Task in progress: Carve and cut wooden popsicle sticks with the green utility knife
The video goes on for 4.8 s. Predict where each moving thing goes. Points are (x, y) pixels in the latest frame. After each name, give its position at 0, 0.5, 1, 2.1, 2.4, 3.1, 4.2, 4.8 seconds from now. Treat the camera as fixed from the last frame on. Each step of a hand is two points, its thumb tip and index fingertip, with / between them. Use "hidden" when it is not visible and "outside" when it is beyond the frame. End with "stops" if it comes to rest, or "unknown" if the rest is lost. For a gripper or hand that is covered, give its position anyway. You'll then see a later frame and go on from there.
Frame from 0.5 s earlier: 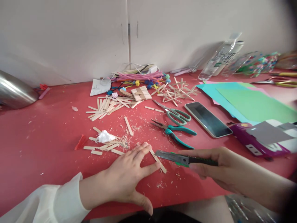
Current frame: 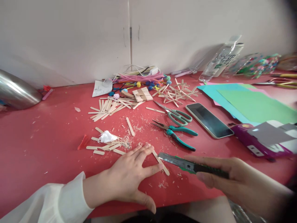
green and black utility knife: (193, 167) (207, 155) (167, 106) (158, 113) (156, 115) (161, 113) (160, 114) (167, 110)
wooden popsicle stick: (159, 161) (160, 163) (157, 130) (155, 130) (155, 132) (156, 132) (157, 130) (158, 126)
left hand: (159, 222)/(163, 166) (160, 197)/(162, 160) (154, 134)/(153, 132) (155, 130)/(153, 137) (155, 133)/(151, 140) (151, 128)/(152, 135) (155, 135)/(156, 141) (160, 133)/(160, 135)
right hand: (191, 170)/(178, 158) (212, 167)/(197, 146) (168, 113)/(163, 105) (155, 122)/(157, 120) (154, 124)/(157, 123) (155, 120)/(159, 121) (156, 120)/(159, 121) (160, 116)/(164, 117)

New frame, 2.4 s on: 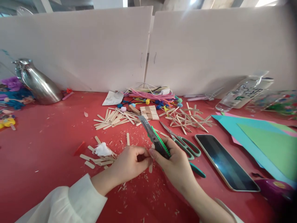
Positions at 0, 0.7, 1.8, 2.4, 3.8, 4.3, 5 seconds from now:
green and black utility knife: (157, 140) (162, 138) (161, 139) (169, 137) hidden (69, 145) (167, 137)
wooden popsicle stick: (152, 159) (153, 160) (154, 157) (156, 153) hidden (140, 145) (139, 147)
left hand: (151, 159)/(146, 167) (149, 153)/(148, 161) (150, 163)/(150, 171) (157, 163)/(156, 164) unknown
right hand: (152, 150)/(156, 149) (154, 146)/(159, 147) (155, 145)/(159, 146) (159, 143)/(165, 144) unknown

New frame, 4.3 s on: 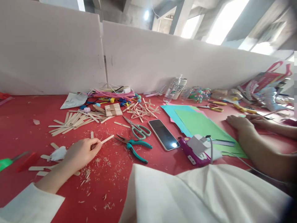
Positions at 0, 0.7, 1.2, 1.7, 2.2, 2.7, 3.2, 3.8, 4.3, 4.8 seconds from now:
green and black utility knife: (6, 163) (121, 128) (122, 150) (121, 152) (120, 152) (117, 155) (123, 153) (115, 157) (113, 160) (115, 162)
wooden popsicle stick: (103, 141) (102, 142) (104, 147) stops
right hand: (220, 97)/(217, 91) (120, 132)/(118, 126) (124, 152)/(115, 146) (125, 153)/(117, 148) (125, 152)/(117, 147) (121, 156)/(116, 149) (123, 155)/(120, 149) (121, 163)/(115, 153) (123, 170)/(113, 159) (124, 173)/(111, 163)

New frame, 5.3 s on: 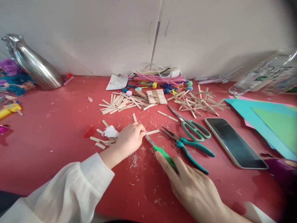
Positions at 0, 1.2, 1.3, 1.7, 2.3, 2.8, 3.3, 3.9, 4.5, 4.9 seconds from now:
green and black utility knife: (164, 155) (163, 146) (162, 146) (164, 146) (163, 148) (163, 148) (164, 150) (165, 151) stops
right hand: (180, 171)/(160, 154) (176, 158)/(164, 145) (177, 160)/(164, 146) (177, 158)/(167, 145) (174, 161)/(164, 146) (173, 162)/(164, 145) (174, 162)/(164, 144) (175, 163)/(165, 146) stops

